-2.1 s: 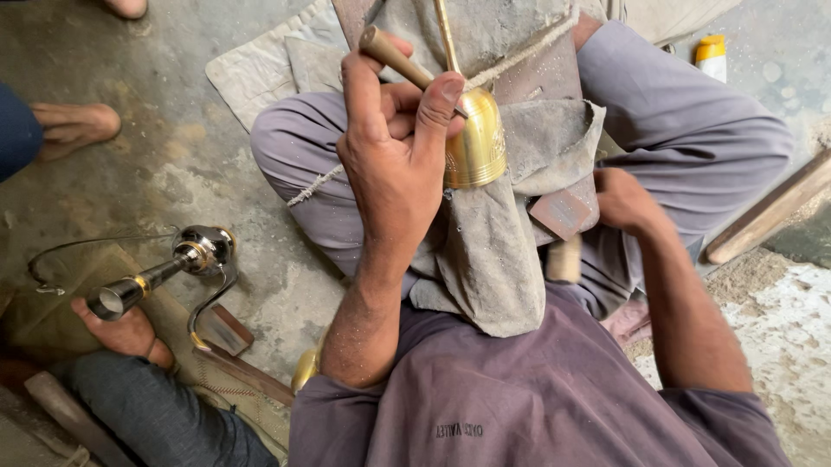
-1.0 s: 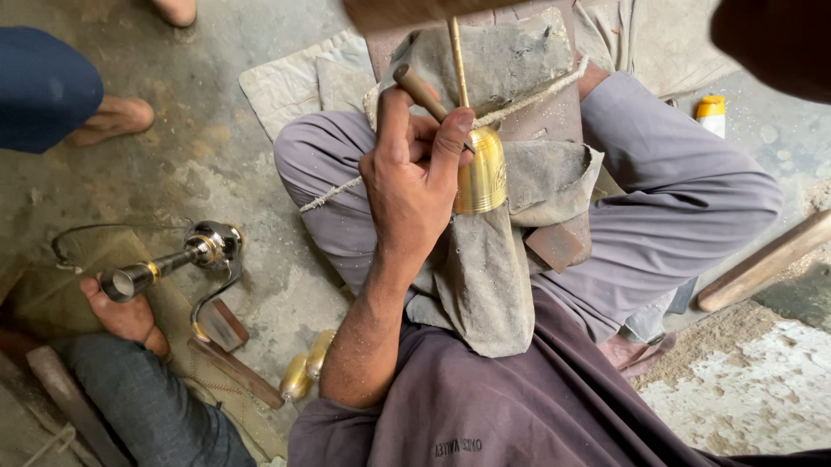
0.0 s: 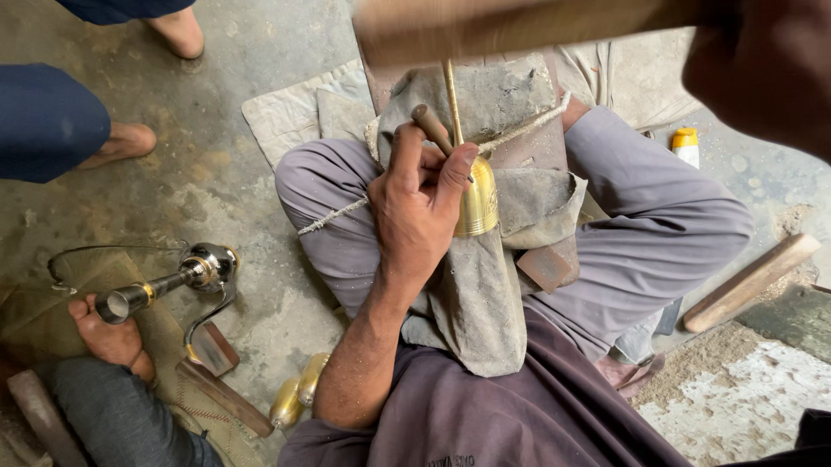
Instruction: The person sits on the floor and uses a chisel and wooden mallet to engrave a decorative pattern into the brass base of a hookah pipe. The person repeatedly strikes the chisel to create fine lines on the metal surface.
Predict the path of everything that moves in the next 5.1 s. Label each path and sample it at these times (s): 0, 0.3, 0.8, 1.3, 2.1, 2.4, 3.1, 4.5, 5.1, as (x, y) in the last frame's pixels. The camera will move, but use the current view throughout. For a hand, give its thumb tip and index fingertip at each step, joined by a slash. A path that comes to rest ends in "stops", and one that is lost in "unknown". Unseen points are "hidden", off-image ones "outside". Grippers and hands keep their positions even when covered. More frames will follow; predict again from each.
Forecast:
metal engraving chisel: (440, 137) (455, 143) (473, 144) (488, 143) (513, 140) (527, 143) (471, 83) (493, 87) (445, 107)
wooden mallet stick: (558, 22) (709, 18) (748, 42) (757, 47) (657, 83) (665, 99) (698, 120) (702, 71) (645, 57)
left hand: (468, 150)/(441, 154) (482, 155)/(455, 157) (500, 158)/(474, 150) (513, 157)/(489, 128) (531, 159)/(507, 129) (538, 158)/(523, 125) (483, 112)/(479, 66) (487, 112)/(498, 69) (451, 124)/(458, 88)
right hand: (685, 87)/(677, 51) (699, 85)/(692, 51) (716, 92)/(711, 65) (723, 92)/(719, 71) (721, 95)/(718, 77) (717, 104)/(733, 71) (642, 190)/(671, 157) (640, 123)/(678, 86) (636, 110)/(644, 64)

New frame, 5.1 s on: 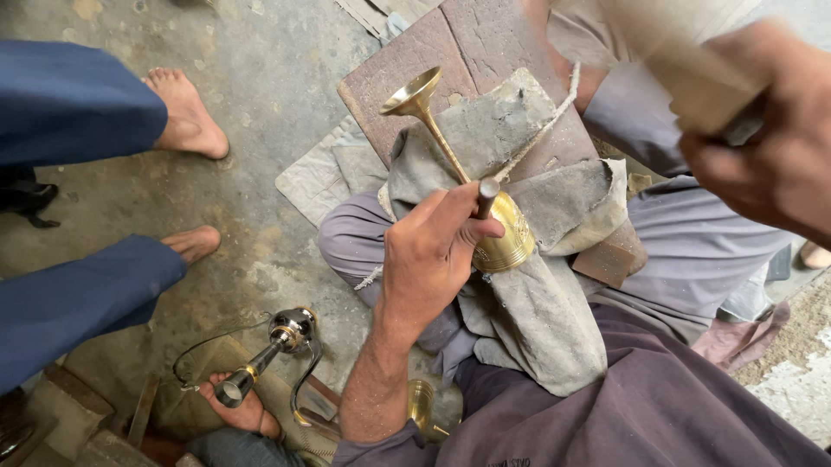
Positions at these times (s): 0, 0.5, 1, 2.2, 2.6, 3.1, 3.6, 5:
metal engraving chisel: (483, 208) (453, 226) (393, 236) (460, 227) (481, 228) (497, 217) (531, 220) (526, 173)
wooden mallet stick: (695, 78) (583, 121) (567, 172) (482, 167) (578, 140) (651, 50) (668, 134) (787, 90)
left hand: (493, 219)/(492, 189) (479, 235)/(461, 217) (426, 238)/(400, 219) (483, 218)/(459, 214) (512, 225)/(483, 216) (529, 218)/(502, 211) (557, 221)/(531, 195) (528, 200)/(530, 146)
right hand: (699, 135)/(696, 87) (664, 133)/(642, 82) (697, 159)/(656, 110) (647, 73)/(614, 57) (701, 67)/(645, 34) (782, 73)/(740, 38) (823, 88)/(796, 62) (754, 159)/(776, 111)

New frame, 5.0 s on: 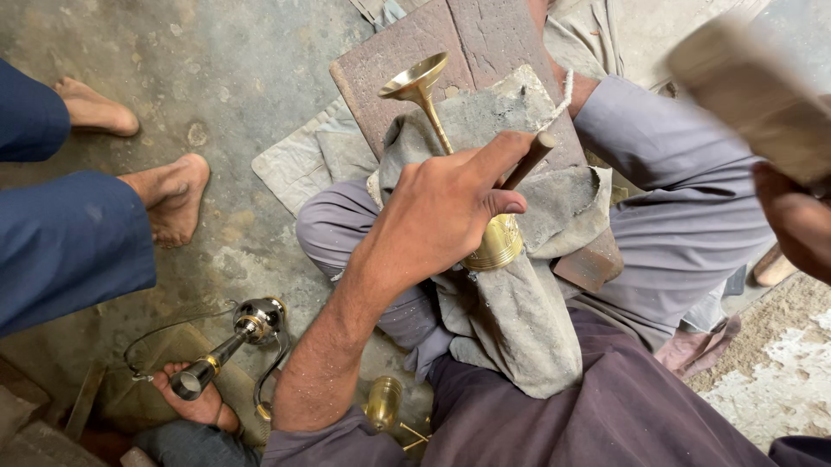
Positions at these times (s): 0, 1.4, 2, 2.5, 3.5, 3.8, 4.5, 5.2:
metal engraving chisel: (522, 169) (476, 199) (450, 225) (426, 227) (460, 179) (463, 191) (474, 222) (495, 247)
wooden mallet stick: (766, 110) (626, 132) (578, 164) (596, 144) (578, 70) outside (703, 29) (624, 136)
left hand: (522, 197)/(529, 142) (481, 222)/(478, 174) (454, 235)/(452, 192) (444, 237)/(428, 206) (488, 201)/(455, 164) (495, 211)/(457, 172) (506, 228)/(473, 212) (519, 247)/(490, 236)
right hand: (731, 174)/(755, 129) (668, 165)/(684, 110) (680, 150)/(661, 110) (676, 154)/(633, 110) (688, 69)/(672, 7) (687, 68)/(674, 3) (670, 88)/(672, 13) (752, 139)/(736, 108)

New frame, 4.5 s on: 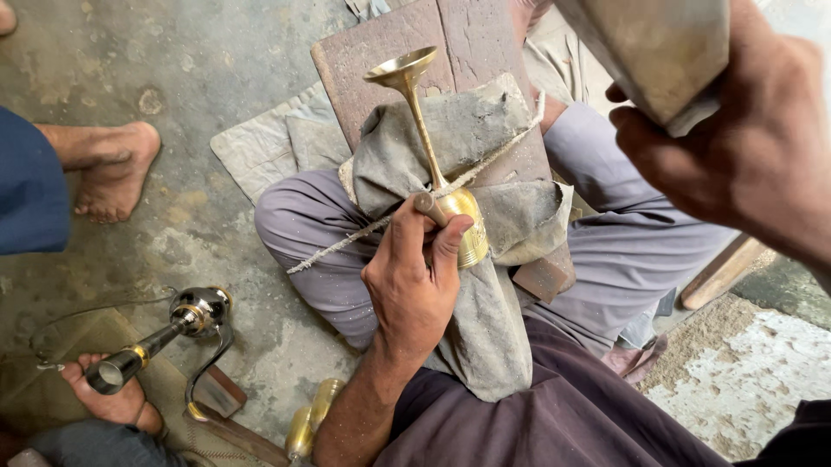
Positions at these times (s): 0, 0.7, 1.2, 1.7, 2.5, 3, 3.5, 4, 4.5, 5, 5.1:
metal engraving chisel: (438, 215) (455, 243) hidden hidden (423, 169) (420, 177) (433, 200) (442, 216) (441, 242) (429, 266) (366, 234)
wooden mallet stick: (662, 52) (585, 146) (585, 245) (577, 249) (625, 68) (512, 65) (572, 88) (580, 163) (544, 237) (571, 267) (674, 251)
left hand: (468, 224)/(438, 206) (479, 246)/(452, 232) (480, 267)/(458, 257) (485, 260)/(455, 248) (450, 194)/(430, 159) (445, 203)/(428, 169) (450, 227)/(438, 184) (434, 231)/(448, 208) (426, 252)/(449, 224) (412, 268)/(424, 258) (401, 247)/(389, 224)
right hand: (629, 104)/(638, 33) (693, 161)/(683, 130) (700, 221)/(718, 172) (715, 271)/(721, 234) (610, 164)/(636, 104) (604, 158)/(616, 110) (601, 196)/(615, 152) (614, 244)/(622, 214) (607, 272)/(623, 242) (620, 276)/(634, 265) (625, 277)/(641, 268)

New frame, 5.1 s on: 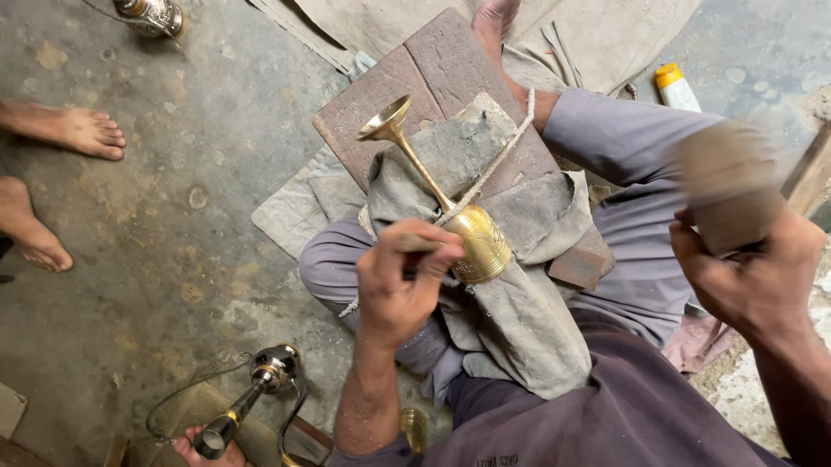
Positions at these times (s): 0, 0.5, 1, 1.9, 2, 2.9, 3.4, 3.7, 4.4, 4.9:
metal engraving chisel: (423, 245) (466, 248) (465, 258) hidden hidden (487, 225) (490, 221) (500, 219) (507, 239) (515, 251)
wooden mallet stick: (730, 188) (652, 138) (554, 203) (571, 284) (567, 282) (735, 162) (631, 140) (696, 117) (624, 225) (666, 238)
left hand: (456, 249)/(441, 231) (496, 251)/(471, 236) (498, 259)/(469, 248) (504, 265)/(481, 260) (512, 264)/(486, 260) (506, 238)/(483, 203) (512, 238)/(493, 199) (504, 238)/(500, 195) (494, 254)/(512, 216) (492, 264)/(519, 234)
right hand: (684, 227)/(699, 213) (704, 184)/(728, 139) (698, 174)/(675, 128) (691, 223)/(697, 180) (683, 225)/(703, 177) (708, 205)/(732, 162) (679, 161)/(674, 118) (672, 178)/(677, 142) (676, 228)/(678, 204) (659, 242)/(670, 229)

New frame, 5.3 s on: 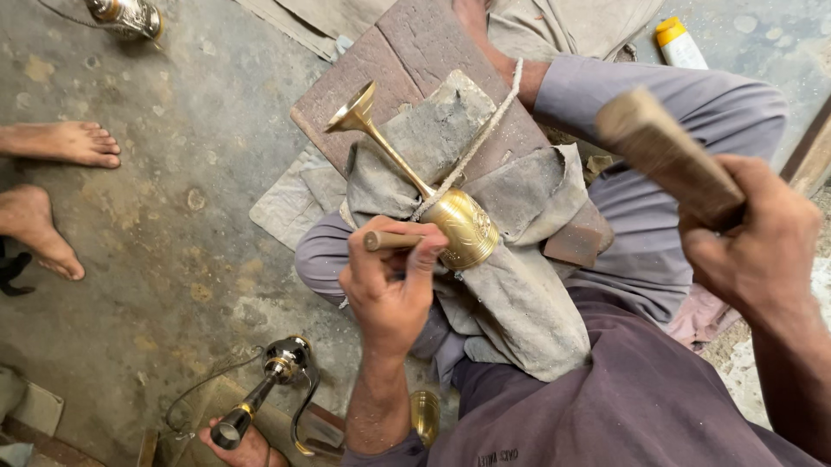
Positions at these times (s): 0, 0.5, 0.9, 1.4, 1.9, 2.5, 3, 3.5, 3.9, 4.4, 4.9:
metal engraving chisel: (403, 241) (454, 252) (482, 212) (545, 190) (507, 196) (455, 226) (438, 229) hidden hidden hidden (399, 229)
wooden mallet stick: (682, 166) (616, 137) (644, 135) (716, 127) (705, 106) (698, 105) (705, 76) (450, 202) (409, 232) (581, 180) (719, 169)
left hand: (444, 240)/(419, 228) (483, 246)/(452, 238) (512, 227)/(480, 194) (534, 214)/(536, 182) (496, 221)/(501, 188) (464, 241)/(448, 208) (435, 236)/(435, 211) (434, 259)/(416, 246) (454, 256)/(434, 248) (437, 248)/(410, 242) (434, 233)/(416, 218)
right hand: (696, 198)/(714, 175) (655, 174)/(655, 105) (709, 151)/(709, 100) (698, 183)/(719, 147) (665, 147)/(679, 113) (714, 132)/(717, 100) (660, 128)/(647, 94) (559, 153)/(500, 126) (517, 178)/(451, 133) (632, 128)/(595, 94) (691, 155)/(667, 125)

